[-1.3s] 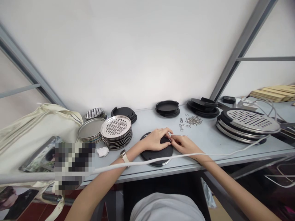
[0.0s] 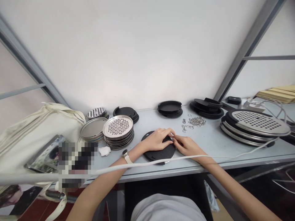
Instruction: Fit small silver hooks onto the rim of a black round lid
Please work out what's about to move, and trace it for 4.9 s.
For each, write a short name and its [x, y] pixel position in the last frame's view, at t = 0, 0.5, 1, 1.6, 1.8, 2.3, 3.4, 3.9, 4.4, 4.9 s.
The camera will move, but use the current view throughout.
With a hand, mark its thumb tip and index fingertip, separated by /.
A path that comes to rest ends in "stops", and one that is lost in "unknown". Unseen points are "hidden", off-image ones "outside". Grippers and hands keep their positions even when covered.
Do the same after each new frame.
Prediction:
right hand: [173, 140]/[174, 146] [173, 140]/[174, 146] [174, 140]/[174, 145] [174, 139]/[174, 144] [174, 139]/[173, 142] [174, 140]/[176, 146] [173, 139]/[171, 141] [174, 139]/[170, 141] [173, 139]/[172, 143] [173, 139]/[173, 144]

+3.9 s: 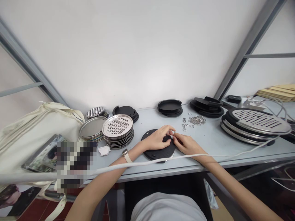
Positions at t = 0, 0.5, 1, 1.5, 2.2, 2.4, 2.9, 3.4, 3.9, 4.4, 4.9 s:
left hand: [170, 141]/[177, 132] [170, 141]/[177, 132] [170, 140]/[176, 134] [170, 140]/[176, 134] [171, 140]/[175, 134] [170, 140]/[175, 134] [170, 141]/[175, 134] [169, 139]/[174, 134] [170, 139]/[175, 134] [170, 140]/[174, 129] [170, 140]/[171, 127]
right hand: [174, 138]/[170, 140] [173, 138]/[172, 143] [173, 138]/[173, 143] [173, 138]/[172, 142] [174, 138]/[171, 142] [174, 138]/[173, 143] [175, 138]/[180, 144] [173, 138]/[177, 144] [175, 137]/[176, 141] [176, 135]/[176, 139] [172, 136]/[172, 140]

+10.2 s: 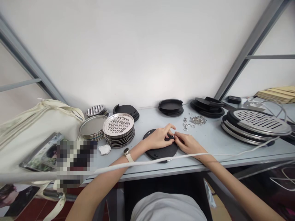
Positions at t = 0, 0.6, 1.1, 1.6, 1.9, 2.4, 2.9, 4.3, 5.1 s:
left hand: [173, 141]/[177, 130] [173, 141]/[177, 130] [173, 141]/[178, 131] [172, 140]/[178, 131] [172, 139]/[178, 132] [172, 139]/[177, 133] [170, 136]/[173, 128] [172, 139]/[176, 133] [169, 137]/[176, 133]

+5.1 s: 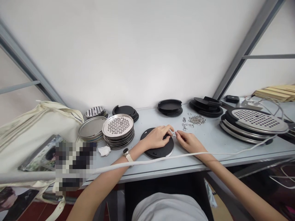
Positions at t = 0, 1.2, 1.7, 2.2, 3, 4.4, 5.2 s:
left hand: [169, 137]/[175, 133] [171, 140]/[167, 140] [174, 143]/[167, 142] [174, 142]/[171, 138] [173, 141]/[174, 137] [173, 142]/[170, 137] [173, 141]/[175, 137]

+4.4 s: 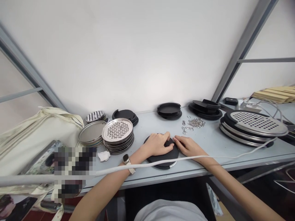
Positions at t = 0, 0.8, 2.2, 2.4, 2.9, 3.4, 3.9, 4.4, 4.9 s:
black round lid: [161, 151] [161, 152] [156, 146] [156, 146] [161, 154] [161, 151] stops
left hand: [173, 145]/[169, 140] [173, 145]/[175, 141] [166, 140]/[168, 136] [166, 138]/[162, 137] [176, 150]/[172, 149] [173, 144]/[169, 139] [173, 144]/[173, 140] [173, 144]/[174, 141] [173, 144]/[175, 140]

